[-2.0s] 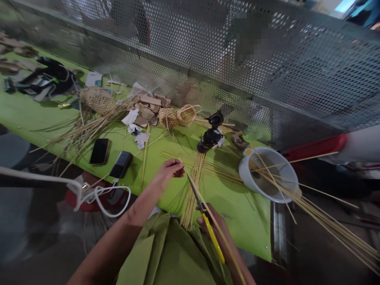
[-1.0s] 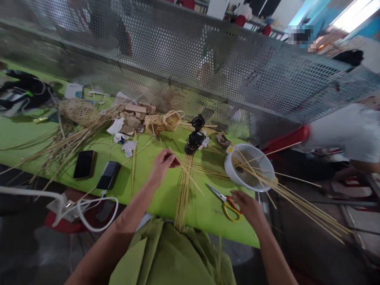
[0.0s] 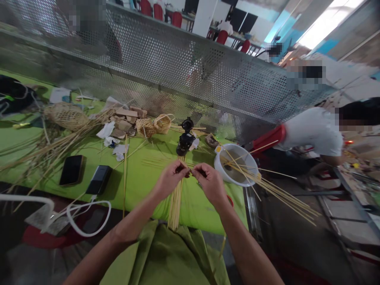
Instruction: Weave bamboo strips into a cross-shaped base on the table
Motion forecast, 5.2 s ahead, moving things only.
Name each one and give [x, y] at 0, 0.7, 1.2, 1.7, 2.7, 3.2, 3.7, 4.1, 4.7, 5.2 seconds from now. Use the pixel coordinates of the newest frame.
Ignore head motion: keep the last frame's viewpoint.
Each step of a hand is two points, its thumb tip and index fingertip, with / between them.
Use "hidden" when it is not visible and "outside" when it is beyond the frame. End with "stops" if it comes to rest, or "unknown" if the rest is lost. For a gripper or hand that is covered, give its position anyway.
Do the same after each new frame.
thin bamboo strip: [194, 174] [193, 203] [183, 181] [195, 187] [161, 175] hidden hidden hidden hidden hidden
left hand: [192, 169]/[188, 173] [189, 171]/[183, 175] [183, 166]/[179, 171] [193, 174]/[186, 177] [154, 163]/[152, 162] [146, 180]/[147, 176] stops
right hand: [192, 170]/[192, 174] [198, 170]/[197, 173] [228, 198]/[227, 198] [196, 170]/[196, 175] [265, 167]/[260, 169] [244, 168]/[243, 170] [286, 164]/[280, 163] [251, 177]/[248, 178] unknown

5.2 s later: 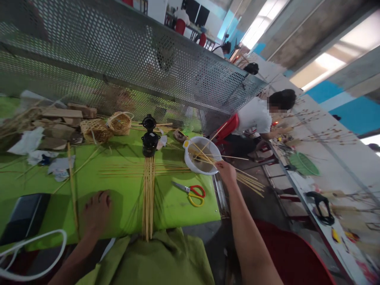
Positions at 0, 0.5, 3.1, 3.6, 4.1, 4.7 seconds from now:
scissors with red and yellow handles: [191, 192] [191, 192] [191, 192] [191, 192] [200, 186] [202, 187]
thin bamboo strip: hidden hidden [172, 209] [168, 200] [165, 201] [154, 195]
left hand: [109, 197]/[108, 192] [144, 203]/[148, 195] unknown
right hand: [217, 165]/[216, 165] [194, 193]/[192, 193] [190, 214]/[190, 219] [188, 200]/[185, 195] [205, 193]/[205, 185] [157, 197]/[154, 198]

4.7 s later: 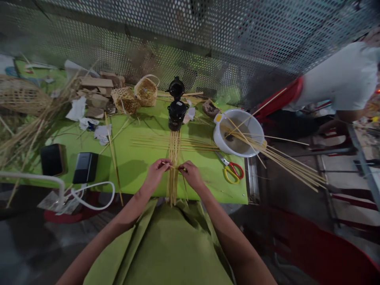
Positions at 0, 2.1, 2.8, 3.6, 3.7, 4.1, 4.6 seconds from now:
thin bamboo strip: [177, 168] [177, 175] stops
left hand: [171, 163]/[170, 162] [173, 183]/[174, 180] [170, 187]/[173, 181] [171, 194]/[174, 189] [171, 194]/[173, 189] [173, 196]/[175, 192] [171, 197]/[174, 193]
right hand: [180, 170]/[177, 170] [182, 176]/[180, 177] [179, 182]/[179, 181] [181, 185]/[179, 186] [181, 185]/[180, 186] stops

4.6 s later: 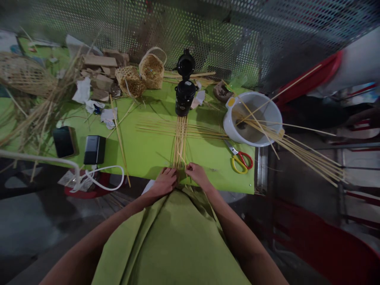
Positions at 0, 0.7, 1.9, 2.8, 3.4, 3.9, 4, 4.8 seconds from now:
left hand: [176, 181]/[178, 178] [177, 182]/[178, 177] [179, 177]/[180, 172] [178, 171]/[180, 167] [178, 171]/[179, 167] [180, 164]/[182, 160] [180, 163]/[182, 159] [180, 158]/[182, 160]
right hand: [187, 172]/[187, 172] [187, 172]/[187, 172] [186, 166]/[185, 168] [189, 169]/[186, 164] [188, 161]/[185, 162] [190, 161]/[186, 161] [190, 161]/[186, 162] [199, 167]/[195, 169]

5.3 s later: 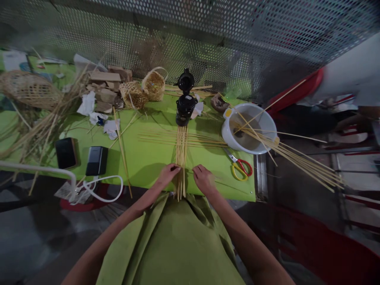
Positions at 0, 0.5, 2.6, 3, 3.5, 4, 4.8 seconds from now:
thin bamboo strip: [191, 170] [185, 165] [179, 168] [179, 169] [182, 166] stops
left hand: [180, 168]/[180, 170] [175, 163]/[174, 166] [173, 165]/[173, 168] [173, 165]/[173, 166] [180, 173]/[177, 172] [175, 173]/[179, 171] [174, 175]/[177, 172]
right hand: [196, 172]/[192, 173] [190, 170]/[185, 168] [184, 169]/[181, 169] [185, 169]/[182, 170] [186, 168]/[182, 162] [185, 167]/[180, 164] [185, 167]/[179, 164]

